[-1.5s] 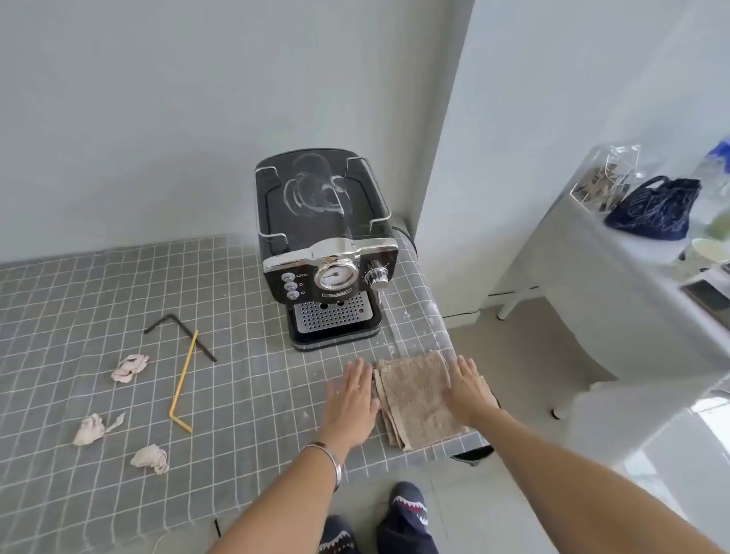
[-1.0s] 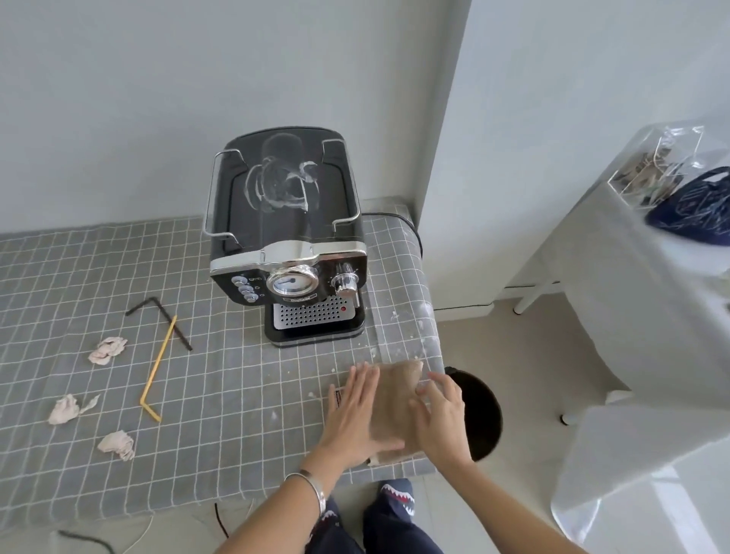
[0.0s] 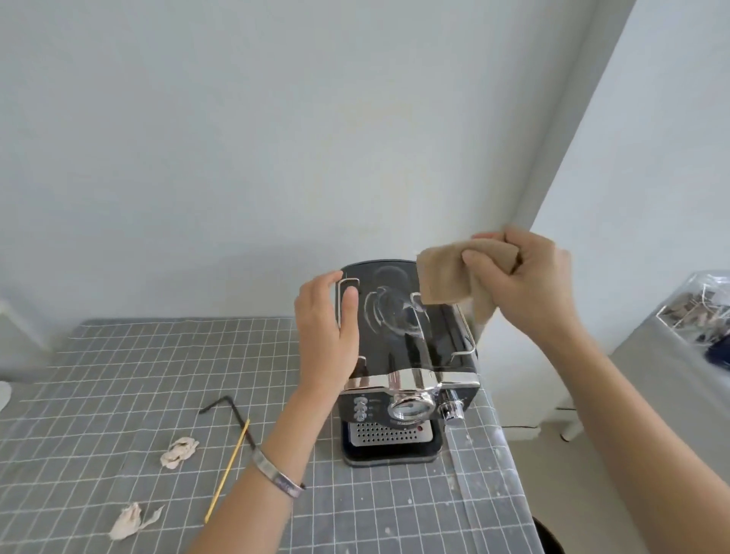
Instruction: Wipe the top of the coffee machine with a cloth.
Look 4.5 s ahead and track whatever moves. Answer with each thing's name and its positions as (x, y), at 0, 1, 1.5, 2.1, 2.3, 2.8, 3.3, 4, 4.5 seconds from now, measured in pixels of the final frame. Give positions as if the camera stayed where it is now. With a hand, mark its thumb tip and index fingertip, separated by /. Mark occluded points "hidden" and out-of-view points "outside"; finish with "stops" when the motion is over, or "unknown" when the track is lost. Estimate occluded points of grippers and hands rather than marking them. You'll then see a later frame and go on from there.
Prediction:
beige cloth: (454, 274) (384, 313) (384, 307) (418, 329) (406, 323) (399, 311) (404, 310) (414, 317) (375, 283)
left hand: (350, 289)/(343, 275) (337, 310)/(336, 293) stops
right hand: (473, 252)/(475, 259) (375, 324)/(361, 310) (376, 312)/(367, 312) (390, 344)/(400, 302) (391, 291)/(395, 265) (385, 281)/(390, 257) (383, 293)/(394, 264) (463, 273)/(448, 251) (376, 276)/(373, 261)

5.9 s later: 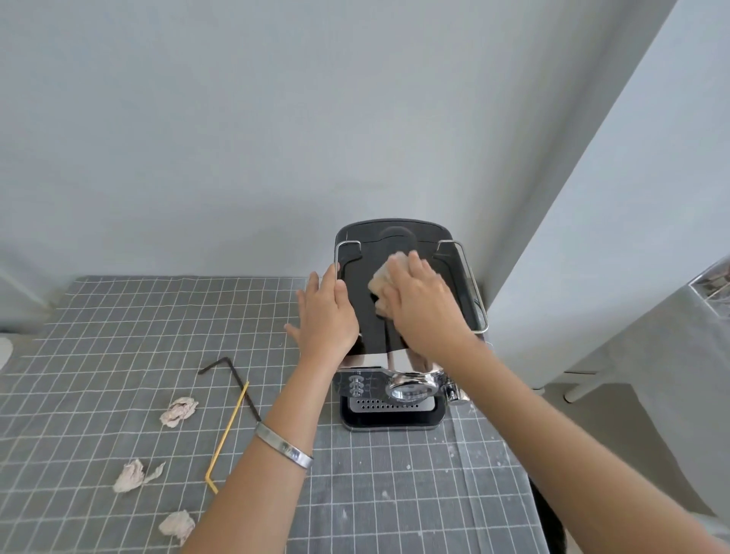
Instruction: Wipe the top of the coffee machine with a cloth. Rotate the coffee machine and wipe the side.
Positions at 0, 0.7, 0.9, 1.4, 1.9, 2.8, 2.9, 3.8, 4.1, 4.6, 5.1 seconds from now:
beige cloth: (388, 280) (373, 255) (386, 304) (394, 296) (382, 308) (419, 360) (449, 411) (513, 523) stops
left hand: (331, 280)/(334, 261) (334, 275)/(336, 256) (334, 279)/(333, 259) (333, 280)/(334, 259) (333, 280)/(336, 261) (334, 278)/(333, 259) (335, 279)/(336, 261) (331, 276)/(335, 292) (333, 278)/(338, 282) (321, 256)/(337, 260) (394, 226)/(396, 235)
right hand: (394, 282)/(396, 258) (372, 254)/(376, 246) (383, 313)/(370, 315) (387, 307)/(386, 283) (378, 328)/(375, 327) (439, 386)/(405, 383) (466, 416)/(437, 408) (516, 380)/(501, 376) (480, 261)/(493, 292) (477, 290)/(473, 304) (452, 327)/(438, 342)

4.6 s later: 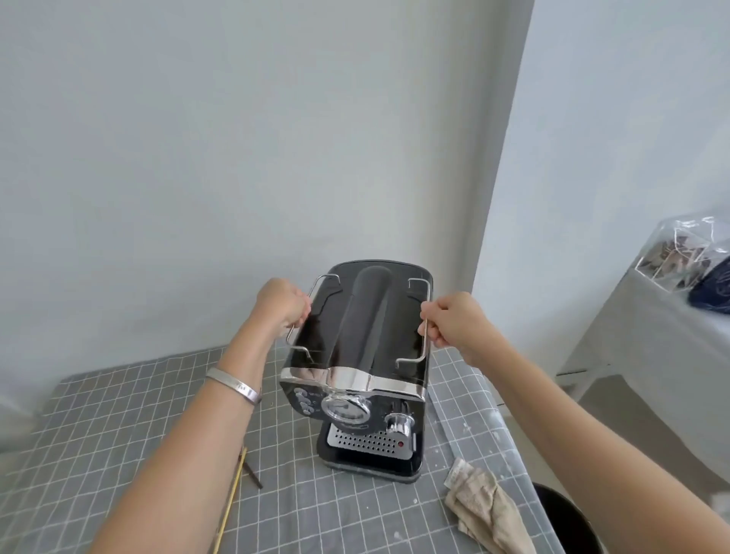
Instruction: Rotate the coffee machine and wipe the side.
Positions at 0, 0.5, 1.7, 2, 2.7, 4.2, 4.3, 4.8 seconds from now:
beige cloth: (487, 508) (487, 508) (470, 483) (536, 409) (510, 343) (490, 356) (499, 375) (483, 402)
black coffee machine: (365, 366) (378, 357) (392, 358) stops
left hand: (289, 309)/(303, 310) (349, 270)/(353, 277) (455, 368)/(468, 329) (456, 363)/(467, 330) (462, 363)/(468, 330) (471, 372)/(471, 328) stops
right hand: (428, 311)/(426, 324) (409, 348)/(399, 364) (474, 530)/(465, 490) (534, 406)/(551, 384) (501, 348)/(509, 325) (464, 365)/(500, 359) (473, 382)/(503, 380) (469, 406)/(479, 402)

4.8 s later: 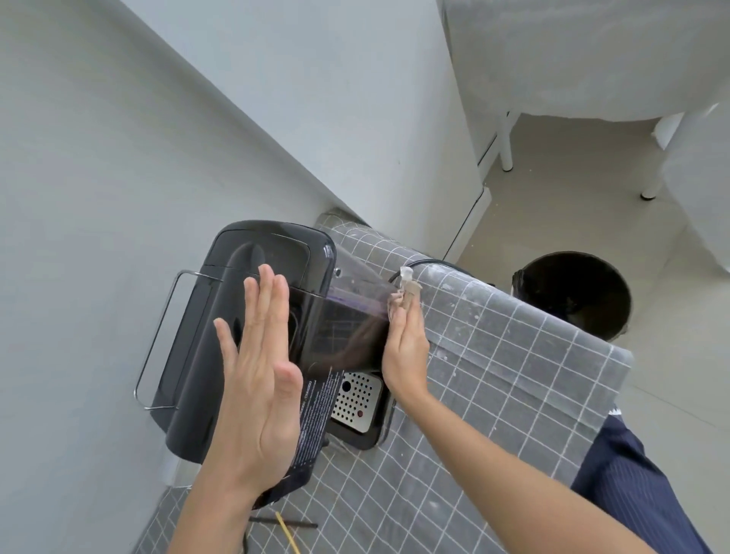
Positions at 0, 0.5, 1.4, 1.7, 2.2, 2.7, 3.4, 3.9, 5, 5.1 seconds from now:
beige cloth: (404, 291) (394, 274) (387, 285) (376, 261) (383, 270) (380, 267) (391, 334) (443, 412) stops
black coffee machine: (279, 354) (279, 354) (279, 354) (279, 354) (279, 354) (279, 354) (279, 354) (286, 359) (266, 330) (273, 330)
left hand: (290, 356)/(288, 273) (297, 354)/(288, 268) (303, 335)/(288, 268) (301, 335)/(289, 269) (308, 337)/(287, 270) (305, 332)/(291, 268) (287, 343)/(273, 269) (111, 341)/(131, 316) (133, 408)/(131, 411) (139, 410)/(140, 415)
right hand: (398, 306)/(409, 285) (400, 276)/(386, 278) (385, 299)/(389, 275) (383, 267)/(380, 245) (387, 276)/(383, 255) (386, 275)/(384, 256) (389, 324)/(382, 326) (365, 371)/(359, 361) (206, 257)/(205, 263) (207, 258)/(206, 264)

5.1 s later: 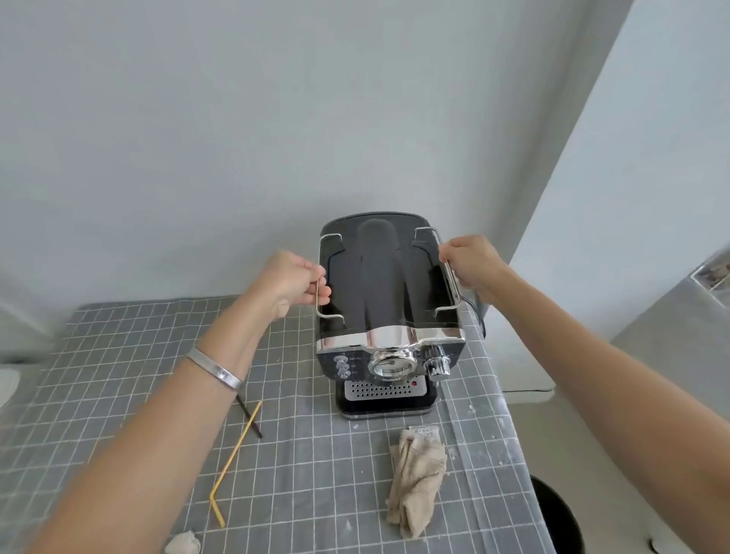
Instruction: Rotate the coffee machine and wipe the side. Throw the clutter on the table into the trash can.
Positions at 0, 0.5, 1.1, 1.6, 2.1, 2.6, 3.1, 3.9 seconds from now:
crumpled white tissue with a tail: hidden hidden hidden (146, 493) (125, 522) hidden hidden hidden
yellow bent straw: (233, 459) (233, 459) (233, 459) (233, 459) (233, 459) (233, 459) (231, 457) (308, 475)
black bent straw: (248, 415) (248, 415) (248, 415) (248, 415) (248, 415) (248, 415) (243, 392) (351, 468)
left hand: (318, 273)/(322, 279) (318, 280)/(322, 285) (254, 300)/(254, 292) (149, 484)/(149, 454) (137, 529)/(151, 503) outside/(190, 545) (230, 459)/(224, 457) (311, 474)/(311, 490)
right hand: (445, 256)/(449, 262) (446, 260)/(448, 271) (373, 223)/(383, 225) (190, 387)/(196, 394) (181, 457)/(158, 443) (233, 390)/(232, 393) (239, 407)/(256, 408) (350, 474)/(352, 483)

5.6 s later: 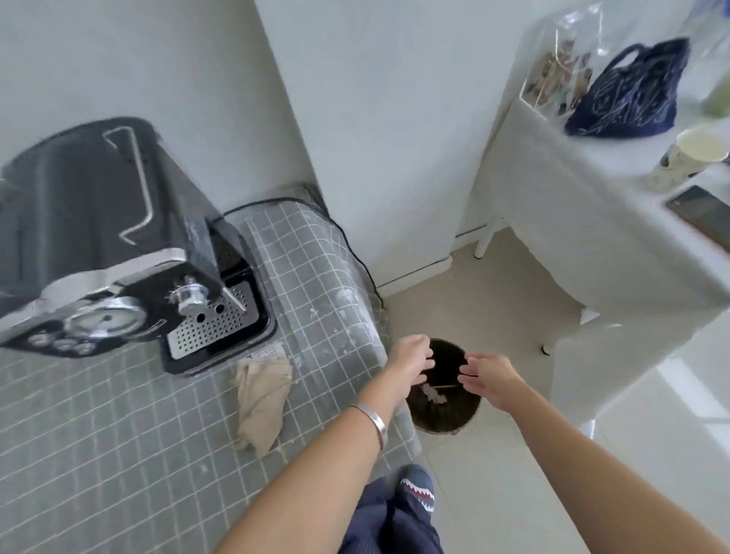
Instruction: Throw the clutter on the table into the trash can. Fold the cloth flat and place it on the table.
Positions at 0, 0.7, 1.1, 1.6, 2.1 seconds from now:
beige cloth: (262, 402) (263, 400) (268, 402) (231, 422) (217, 406)
left hand: (425, 340)/(426, 340) (232, 433)/(237, 413) (257, 441)/(248, 450) (192, 416)/(198, 405) (173, 424)/(173, 400)
right hand: (474, 366)/(467, 362) (264, 376)/(245, 353) (267, 393)/(268, 391) (255, 422)/(206, 370) (256, 374)/(272, 383)

